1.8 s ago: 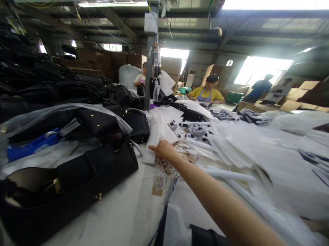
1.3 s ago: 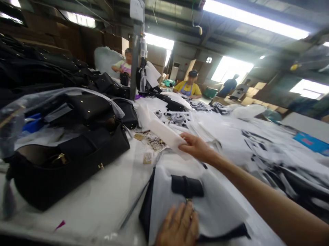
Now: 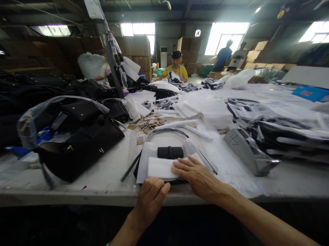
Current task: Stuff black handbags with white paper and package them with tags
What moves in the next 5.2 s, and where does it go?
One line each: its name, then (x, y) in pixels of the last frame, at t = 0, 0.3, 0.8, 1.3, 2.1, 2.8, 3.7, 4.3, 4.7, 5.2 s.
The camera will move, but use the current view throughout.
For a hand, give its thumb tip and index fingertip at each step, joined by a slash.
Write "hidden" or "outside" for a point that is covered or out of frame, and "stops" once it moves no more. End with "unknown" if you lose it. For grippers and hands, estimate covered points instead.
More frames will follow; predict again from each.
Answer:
folded white foam pad: (170, 168) (172, 166) (173, 166) (175, 166) (174, 165) (174, 164) (173, 165) (173, 164) stops
white foam roll: (176, 124) (176, 124) (176, 124) (176, 124) (176, 124) (176, 124) (176, 124) (171, 124) (170, 209) (181, 183)
left hand: (167, 187)/(173, 184) (173, 177)/(173, 160) (169, 178)/(174, 165) (170, 177)/(174, 165) (170, 178)/(174, 166) (169, 177)/(174, 163) (167, 175)/(176, 168) unknown
right hand: (189, 177)/(171, 171) (183, 181)/(171, 167) (182, 180)/(176, 167) (195, 152)/(195, 143) (189, 151)/(184, 144) (202, 168)/(198, 167) (185, 150)/(180, 147) (182, 122)/(179, 120) (205, 183)/(196, 175) (185, 185)/(182, 183)

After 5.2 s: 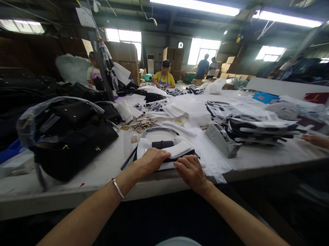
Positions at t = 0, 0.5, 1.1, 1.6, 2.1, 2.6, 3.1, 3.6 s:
flattened black handbag with white paper: (163, 152) (163, 153) (164, 154) (163, 152) (163, 149) (162, 148) (161, 149) (160, 146)
folded white foam pad: (169, 152) (167, 155) (167, 155) (166, 154) (165, 148) (163, 148) (160, 148) (160, 147)
white foam roll: (174, 165) hidden hidden (166, 170) (164, 160) (159, 161) stops
left hand: (164, 158)/(171, 158) (162, 166)/(170, 158) (165, 165)/(170, 157) (163, 163)/(169, 155) (164, 157)/(169, 149) (162, 157)/(166, 150) (158, 158)/(165, 153) (155, 156)/(162, 150)
right hand: (177, 167)/(174, 166) (178, 162)/(171, 157) (175, 166)/(171, 157) (173, 162)/(168, 155) (172, 161)/(169, 148) (170, 155)/(167, 153) (172, 154)/(168, 148) (197, 147)/(198, 147)

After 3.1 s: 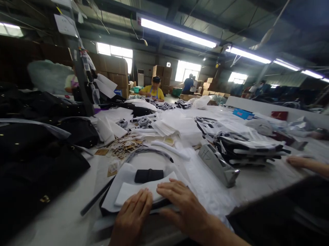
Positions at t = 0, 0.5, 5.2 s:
folded white foam pad: (147, 190) (147, 186) (157, 195)
left hand: (144, 208)/(154, 195) (140, 205)/(151, 191) (153, 210)/(158, 198)
right hand: (165, 202)/(159, 190) (193, 176)/(193, 175) unknown

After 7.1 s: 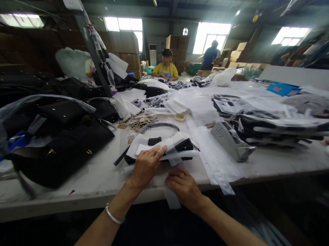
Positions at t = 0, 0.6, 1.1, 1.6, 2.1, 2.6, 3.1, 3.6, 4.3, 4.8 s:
flattened black handbag with white paper: (159, 148) (162, 155) stops
folded white foam pad: (162, 146) (165, 155) (163, 158) (163, 157) (164, 156) (163, 157) (165, 156) (165, 156) (162, 157) (161, 158)
thin white paper strip: (172, 178) (176, 173) (180, 174) (178, 171) (178, 164) (175, 162) (179, 177) (174, 192) (176, 158) (177, 158)
left hand: (157, 158)/(166, 147) (162, 169)/(171, 160) (162, 167)/(171, 159) (162, 167)/(171, 159) (171, 170)/(174, 160) (174, 166)/(172, 159) (172, 166)/(174, 161) (172, 166)/(174, 161) (174, 165)/(173, 162) (172, 166)/(176, 158)
right hand: (175, 183)/(166, 181) (187, 180)/(183, 179) (168, 150)/(169, 141) (176, 165)/(173, 158) (177, 165)/(175, 165) (175, 163)/(174, 161) (190, 186)/(181, 183) (180, 193)/(171, 193) (174, 152)/(177, 153) (172, 149)/(174, 149)

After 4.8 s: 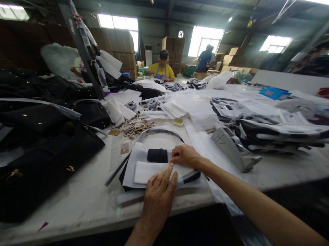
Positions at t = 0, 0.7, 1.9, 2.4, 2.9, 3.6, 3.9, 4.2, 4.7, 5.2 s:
small piece of clear tape: hidden hidden hidden (208, 203) (172, 163) (171, 159) hidden hidden hidden hidden
left hand: (174, 184)/(178, 173) (176, 186)/(179, 174) (178, 187)/(179, 174) (177, 186)/(178, 175) (176, 186)/(177, 174) (177, 186)/(177, 174) (178, 186)/(177, 174) (174, 188)/(173, 173) (140, 186)/(147, 176) (140, 192)/(147, 178)
right hand: (172, 161)/(174, 161) (233, 139)/(232, 139) unknown

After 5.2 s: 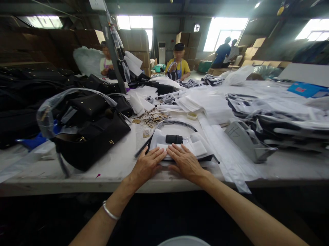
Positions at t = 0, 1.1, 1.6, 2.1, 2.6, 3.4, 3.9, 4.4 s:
flattened black handbag with white paper: (176, 149) (176, 149) (170, 148) (176, 150) (178, 141) (172, 136) (169, 134) (172, 132)
folded white foam pad: (179, 151) (183, 151) (169, 153) (177, 153) (174, 134) (166, 131) (164, 129) (166, 127)
white foam roll: (176, 165) (176, 165) (178, 158) (180, 151) (181, 145) (173, 138) (171, 136) (173, 133)
thin white paper strip: hidden (186, 152) (186, 148) (186, 145) (186, 142) (178, 136) (176, 132) (178, 130)
thin white paper strip: hidden hidden hidden hidden (231, 155) (217, 157) (197, 163) (187, 165)
left hand: (161, 163)/(167, 153) (166, 167)/(172, 158) (168, 166)/(168, 156) (169, 168)/(170, 154) (154, 154)/(158, 144) (151, 151)/(151, 141) (152, 149)/(150, 141) (153, 149)/(151, 139)
right hand: (170, 166)/(166, 151) (178, 163)/(170, 155) unknown

